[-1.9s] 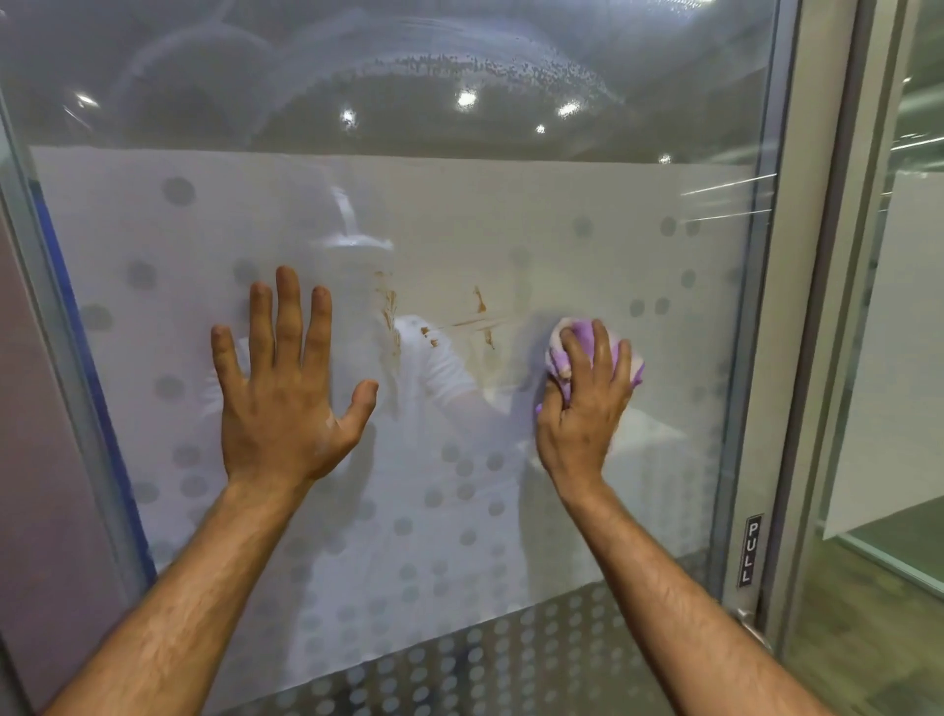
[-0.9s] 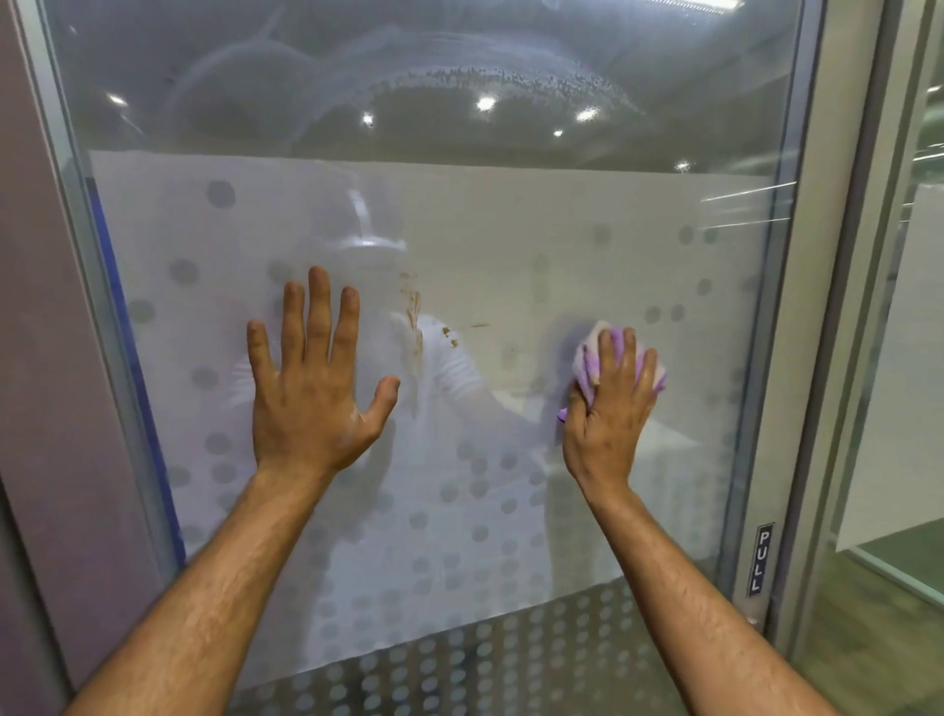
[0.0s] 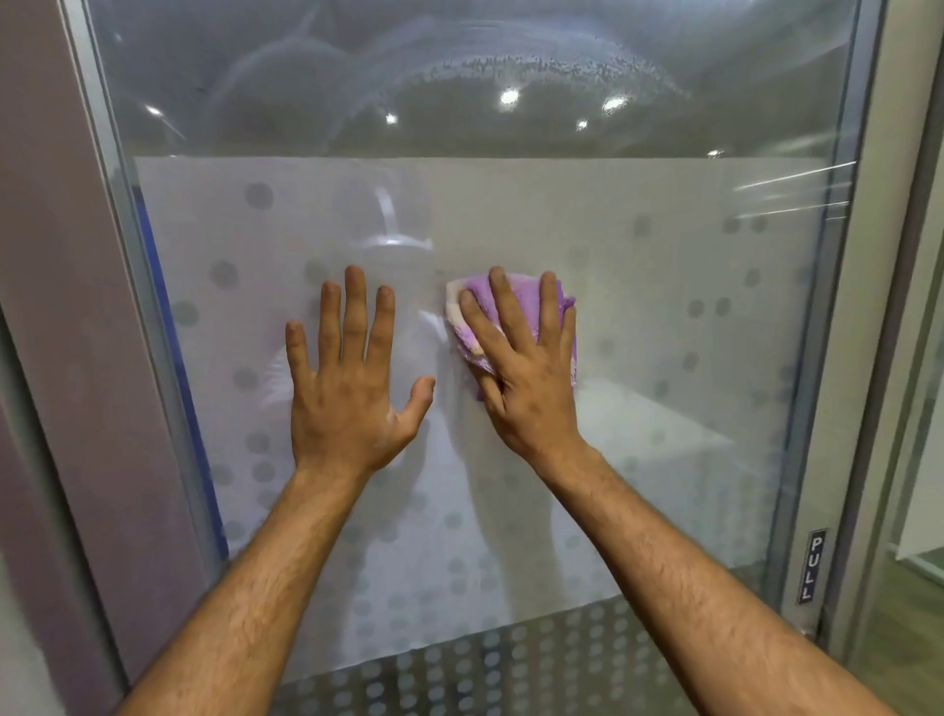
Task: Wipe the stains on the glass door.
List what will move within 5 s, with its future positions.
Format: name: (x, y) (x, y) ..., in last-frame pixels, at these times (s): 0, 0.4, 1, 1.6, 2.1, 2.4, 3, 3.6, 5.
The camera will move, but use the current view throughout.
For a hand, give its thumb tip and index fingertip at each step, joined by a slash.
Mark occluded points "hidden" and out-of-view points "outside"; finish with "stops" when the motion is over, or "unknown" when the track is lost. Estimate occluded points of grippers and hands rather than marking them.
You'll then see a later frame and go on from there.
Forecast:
purple and white rag: (510, 322) (561, 361) (510, 270) (575, 380) (638, 429) (513, 440) (629, 383) (462, 278) (612, 471)
left hand: (426, 371)/(373, 282) (425, 371)/(374, 282) (425, 373)/(374, 283) (410, 387)/(369, 298) (410, 389)/(367, 302) (407, 390)/(366, 302) (366, 430)/(303, 344) (373, 432)/(304, 349) (386, 447)/(301, 349)
right hand: (481, 348)/(479, 292) (526, 403)/(546, 325) (465, 289)/(474, 228) (559, 414)/(550, 359) (607, 433)/(656, 410) (477, 473)/(485, 413) (610, 397)/(651, 348) (405, 298)/(419, 234) (566, 493)/(615, 447)

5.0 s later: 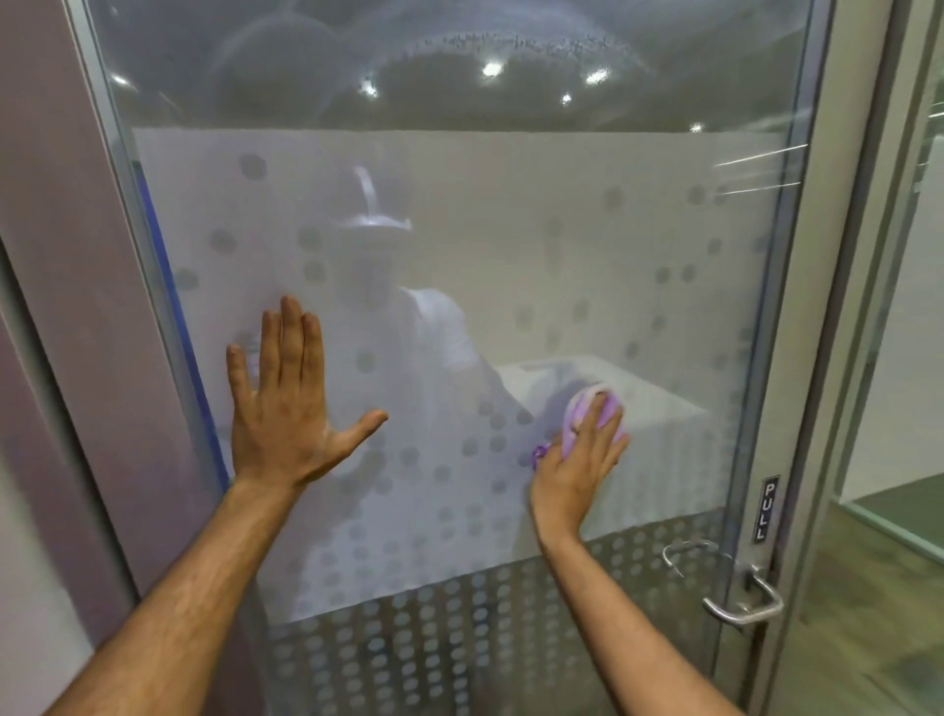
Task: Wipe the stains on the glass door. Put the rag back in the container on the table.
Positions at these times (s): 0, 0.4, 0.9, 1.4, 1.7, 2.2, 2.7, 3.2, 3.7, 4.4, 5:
purple and white rag: (586, 424) (506, 504) outside hidden hidden hidden hidden hidden hidden hidden hidden
left hand: (379, 403)/(297, 312) (377, 408)/(303, 315) outside/(715, 643) unknown
right hand: (545, 445)/(588, 402) (527, 550)/(485, 492) outside/(814, 664) unknown

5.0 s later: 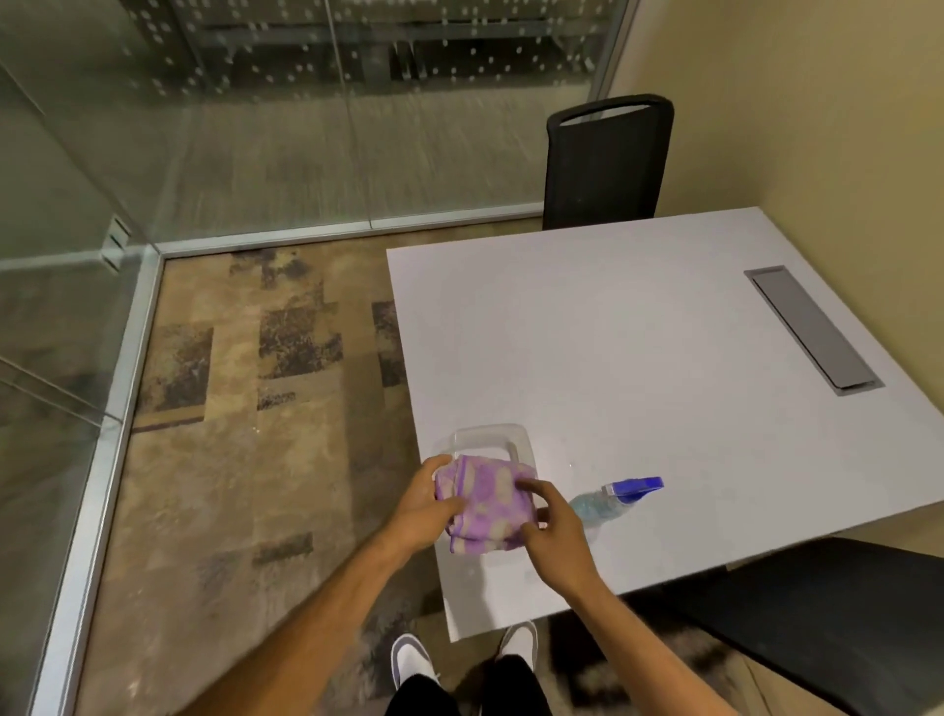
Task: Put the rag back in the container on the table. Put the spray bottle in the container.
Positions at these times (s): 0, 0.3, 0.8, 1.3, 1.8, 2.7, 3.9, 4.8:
purple and white rag: (485, 503) (495, 475) (488, 456) (485, 443) stops
spray bottle with blue nozzle: (609, 503) (609, 503) (609, 503) (609, 503) (609, 503) (609, 503) (601, 468) (506, 489)
left hand: (460, 506)/(456, 468) (475, 477)/(471, 465) (469, 470)/(470, 454) (477, 461)/(476, 442) (490, 465)/(454, 433) (543, 489)/(543, 464) (615, 488)/(618, 471) (517, 497)/(503, 485)
right hand: (523, 529)/(516, 486) (535, 485)/(526, 462) (513, 463)/(506, 447) (499, 454)/(492, 441) (496, 458)/(504, 439) (642, 441)/(634, 432) (641, 454)/(628, 442) (523, 470)/(512, 461)

